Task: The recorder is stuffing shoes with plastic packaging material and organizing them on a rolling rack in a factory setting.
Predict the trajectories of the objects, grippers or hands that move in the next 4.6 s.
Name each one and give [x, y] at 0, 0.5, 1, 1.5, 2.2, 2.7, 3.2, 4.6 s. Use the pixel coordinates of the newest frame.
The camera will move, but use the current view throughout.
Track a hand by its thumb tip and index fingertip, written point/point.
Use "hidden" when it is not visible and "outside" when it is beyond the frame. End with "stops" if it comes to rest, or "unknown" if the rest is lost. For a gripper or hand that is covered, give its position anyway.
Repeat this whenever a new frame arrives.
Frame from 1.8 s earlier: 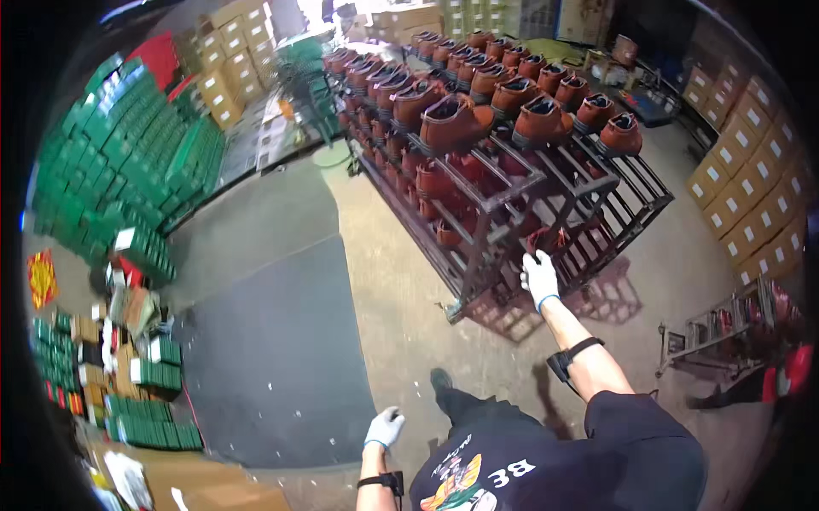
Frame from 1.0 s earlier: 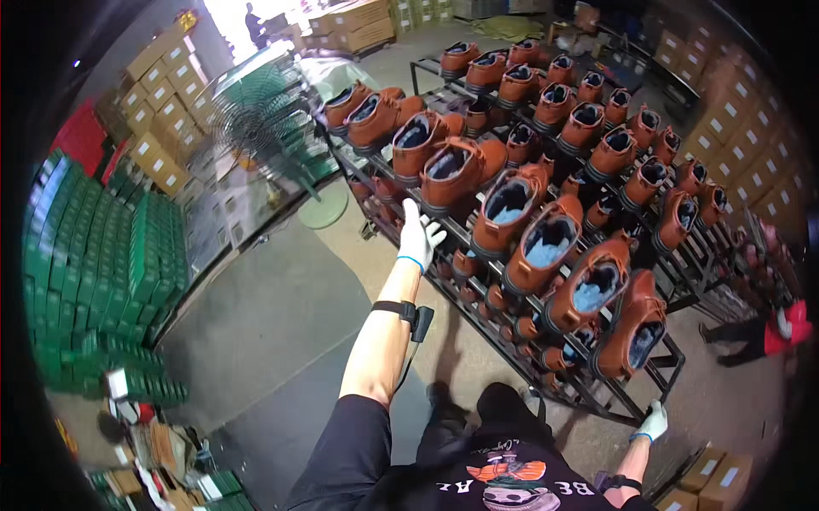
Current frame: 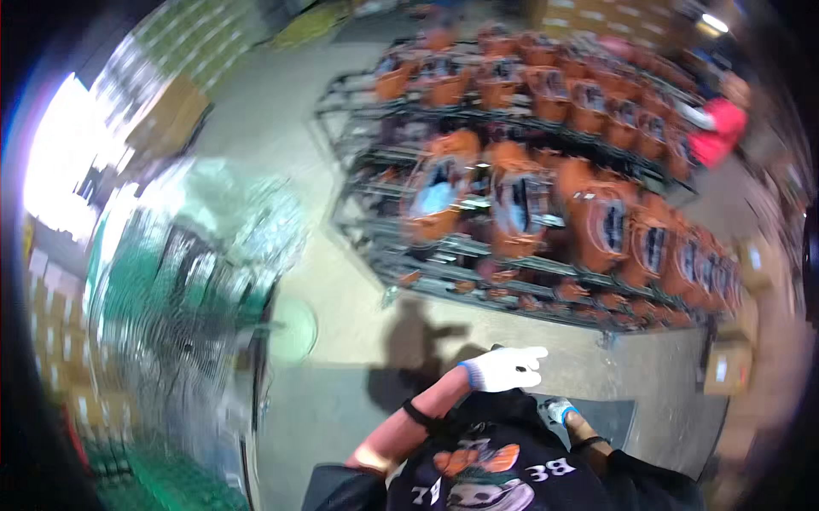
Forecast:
long strip of clear plastic air pillows: [266, 224] [266, 224] [261, 234] [267, 245] [222, 280] [300, 294] [305, 306] [465, 439]
left hand: [530, 374]/[540, 351] [362, 406]/[353, 397] [347, 322]/[334, 321] [352, 345]/[342, 344] [321, 392]/[315, 381] [337, 406]/[333, 403] [360, 356]/[353, 351] [374, 376]/[375, 371]
right hand: [546, 405]/[543, 402] [375, 336]/[377, 328] [287, 278]/[287, 269] [322, 324]/[323, 325] [288, 320]/[281, 318] [368, 353]/[369, 350] [333, 292]/[335, 288] [441, 431]/[440, 408]

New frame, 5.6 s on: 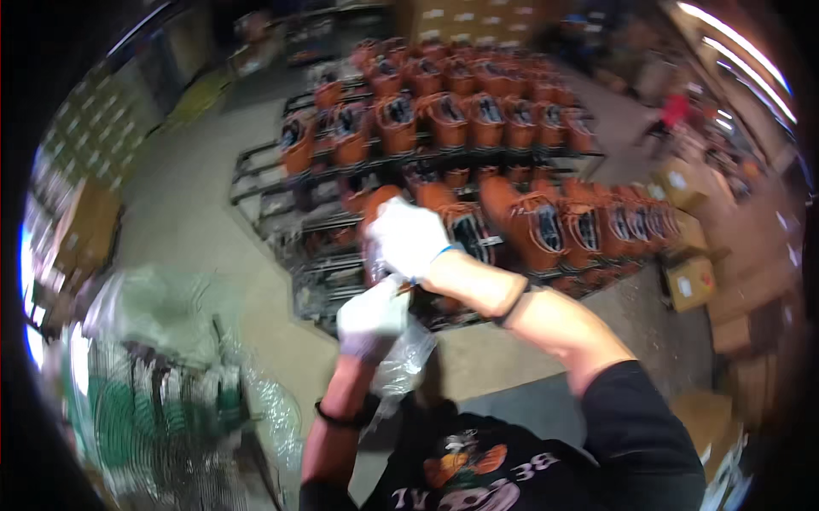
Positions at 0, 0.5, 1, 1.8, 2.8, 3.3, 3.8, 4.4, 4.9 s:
long strip of clear plastic air pillows: [399, 358] [395, 388] [478, 364] [449, 339] [498, 323] [451, 351] [525, 348] [569, 307] [555, 321]
clear plastic air pillow: hidden hidden hidden hidden [600, 256] [501, 229] hidden hidden hidden
left hand: [389, 300]/[385, 287] [364, 322]/[345, 300] [463, 342]/[460, 338] [444, 292]/[437, 280] [498, 295]/[497, 290] [519, 267]/[511, 262] [570, 303]/[566, 278] [568, 261]/[558, 245] [554, 272]/[542, 246]
right hand: [373, 254]/[372, 247] [350, 298]/[341, 280] [516, 344]/[497, 330] [421, 238]/[422, 235] [612, 259]/[603, 252] [510, 226]/[504, 219] [588, 290]/[581, 275] [558, 219]/[553, 216] [556, 248]/[547, 231]

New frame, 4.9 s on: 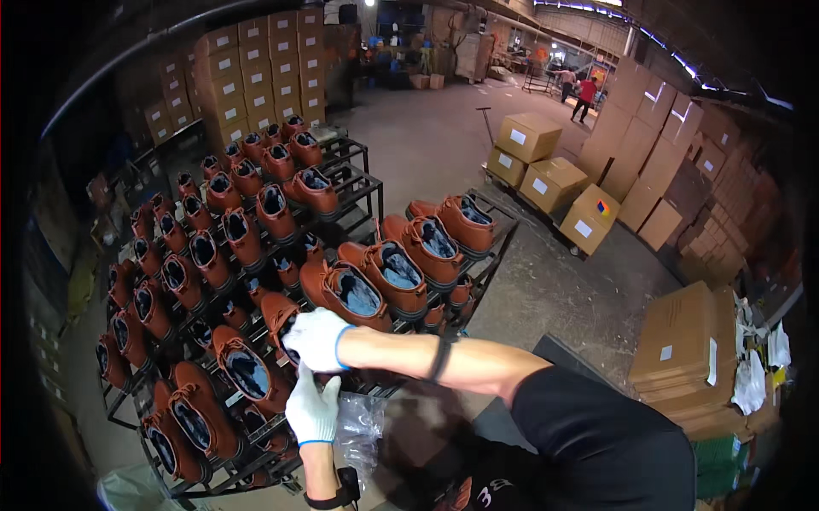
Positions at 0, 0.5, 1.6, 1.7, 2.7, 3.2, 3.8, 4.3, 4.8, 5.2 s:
long strip of clear plastic air pillows: [358, 434] [443, 386] [432, 354] [396, 415] [441, 349] [506, 324] [426, 357] [490, 298] [498, 296] [462, 321]
clear plastic air pillow: hidden hidden [433, 310] [454, 304] hidden hidden hidden hidden hidden hidden
clear plastic air pillow: hidden hidden hidden hidden hidden hidden hidden hidden [540, 202] [458, 219]
left hand: [334, 382]/[305, 361] [412, 376]/[407, 376] [432, 350]/[411, 340] [444, 354]/[432, 349] [419, 301]/[405, 292] [494, 310]/[486, 311] [452, 269]/[443, 266] [469, 272]/[430, 250] [473, 253]/[467, 256] [484, 237]/[475, 237]
right hand: [312, 363]/[295, 347] [469, 337]/[458, 333] [444, 326]/[422, 305] [457, 308]/[441, 290] [391, 281]/[393, 279] [516, 288]/[506, 281] [419, 237]/[413, 230] [478, 272]/[463, 253] [552, 186]/[543, 188] [463, 213]/[452, 206]

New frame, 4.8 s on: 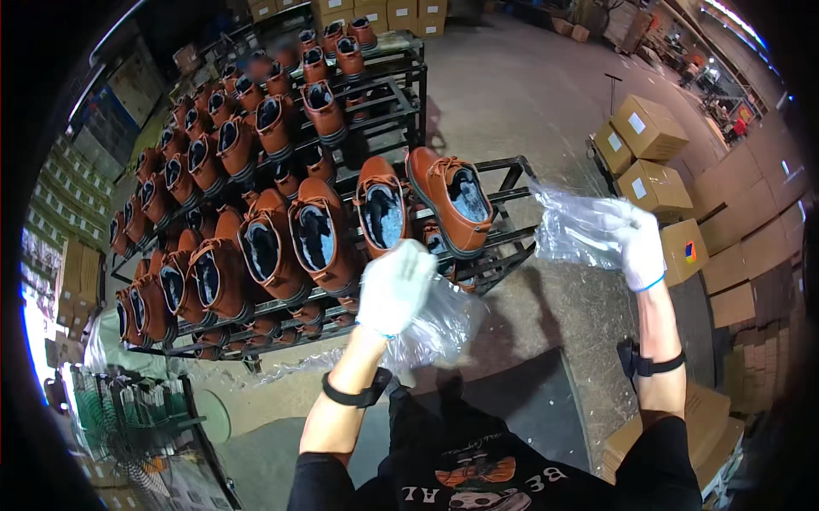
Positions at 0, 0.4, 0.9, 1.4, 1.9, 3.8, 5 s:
long strip of clear plastic air pillows: [429, 330] [391, 326] [400, 330] [425, 344] [398, 327] [357, 337] [363, 369]
clear plastic air pillow: [576, 227] [457, 196] hidden hidden hidden hidden hidden
left hand: [429, 257]/[421, 257] [478, 235]/[468, 230] [495, 299]/[472, 257] [429, 304]/[425, 303] [462, 310]/[464, 306] [409, 291]/[404, 291] [358, 346]/[355, 341]
right hand: [605, 214]/[593, 208] [466, 190]/[457, 175] [485, 324]/[471, 289] [577, 313]/[572, 308] [458, 267]/[457, 264] [476, 284]/[473, 278] [450, 335]/[446, 333]

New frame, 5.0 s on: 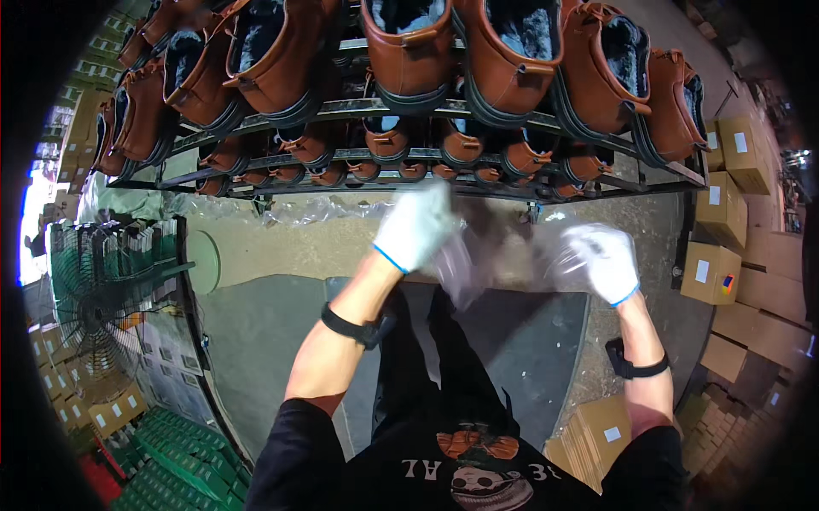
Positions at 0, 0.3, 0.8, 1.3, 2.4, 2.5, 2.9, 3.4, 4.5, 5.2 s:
long strip of clear plastic air pillows: [448, 249] [374, 201] [388, 194] [365, 222] [309, 195] [292, 198] [279, 213] [264, 201] [187, 228] [217, 198]
clear plastic air pillow: [563, 255] [520, 177] hidden hidden hidden hidden hidden hidden hidden hidden
brown leather shoe: hidden hidden hidden hidden hidden hidden hidden hidden [227, 169] [251, 159]
left hand: [453, 213]/[450, 205] [470, 165]/[465, 158] [479, 198]/[476, 194] [409, 251]/[426, 233] [391, 172]/[385, 143] [382, 195]/[384, 152] [273, 173]/[274, 175] [321, 202]/[323, 194] [232, 166]/[232, 166] [251, 194]/[254, 195]
right hand: [580, 244]/[572, 239] [559, 174]/[553, 162] [484, 154]/[493, 156] [458, 252]/[448, 235] [390, 181]/[378, 137] [378, 203]/[371, 159] [444, 205]/[439, 194] [331, 137]/[343, 137] [307, 191]/[322, 174] [249, 151]/[262, 154]

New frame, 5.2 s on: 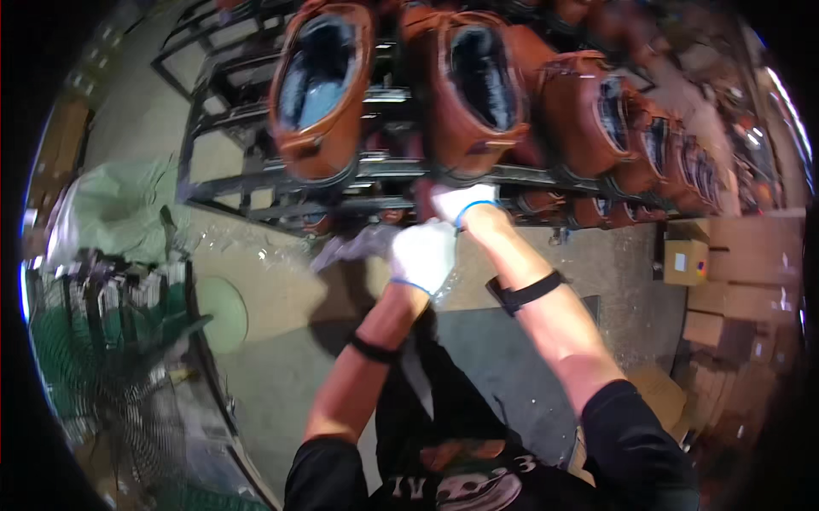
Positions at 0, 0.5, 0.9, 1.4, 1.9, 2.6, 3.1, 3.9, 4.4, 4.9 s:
long strip of clear plastic air pillows: [365, 245] [338, 296] [254, 297] [262, 282] [293, 268] [323, 264] [324, 264] [351, 284] [350, 283] [386, 268]
clear plastic air pillow: hidden hidden [404, 279] [309, 243] hidden hidden hidden hidden hidden hidden
clear plastic air pillow: hidden hidden hidden hidden hidden hidden hidden [480, 247] [424, 229] hidden
brown leather shoe: hidden hidden [304, 198] [312, 222] [316, 194] stops
brown leather shoe: hidden hidden [370, 184] [370, 184] [370, 184] [376, 221] [368, 214] [365, 211] [365, 211] hidden
brown leather shoe: hidden hidden hidden hidden hidden hidden hidden [419, 184] [417, 221] [427, 186]
left hand: [439, 241]/[436, 242] [405, 315]/[407, 304] [303, 246]/[302, 241] [324, 274]/[326, 270] [337, 272]/[335, 254] [388, 259]/[387, 255] [382, 252]/[379, 250] [424, 228]/[417, 223] [428, 263]/[423, 257] [437, 269]/[431, 258]
right hand: [434, 193]/[443, 198] [451, 305]/[445, 291] [435, 271]/[432, 260] [313, 248]/[313, 233] [344, 266]/[333, 244] [403, 225]/[402, 222] [373, 232]/[376, 221] [505, 246]/[501, 237] [428, 237]/[427, 229] [458, 257]/[451, 237]

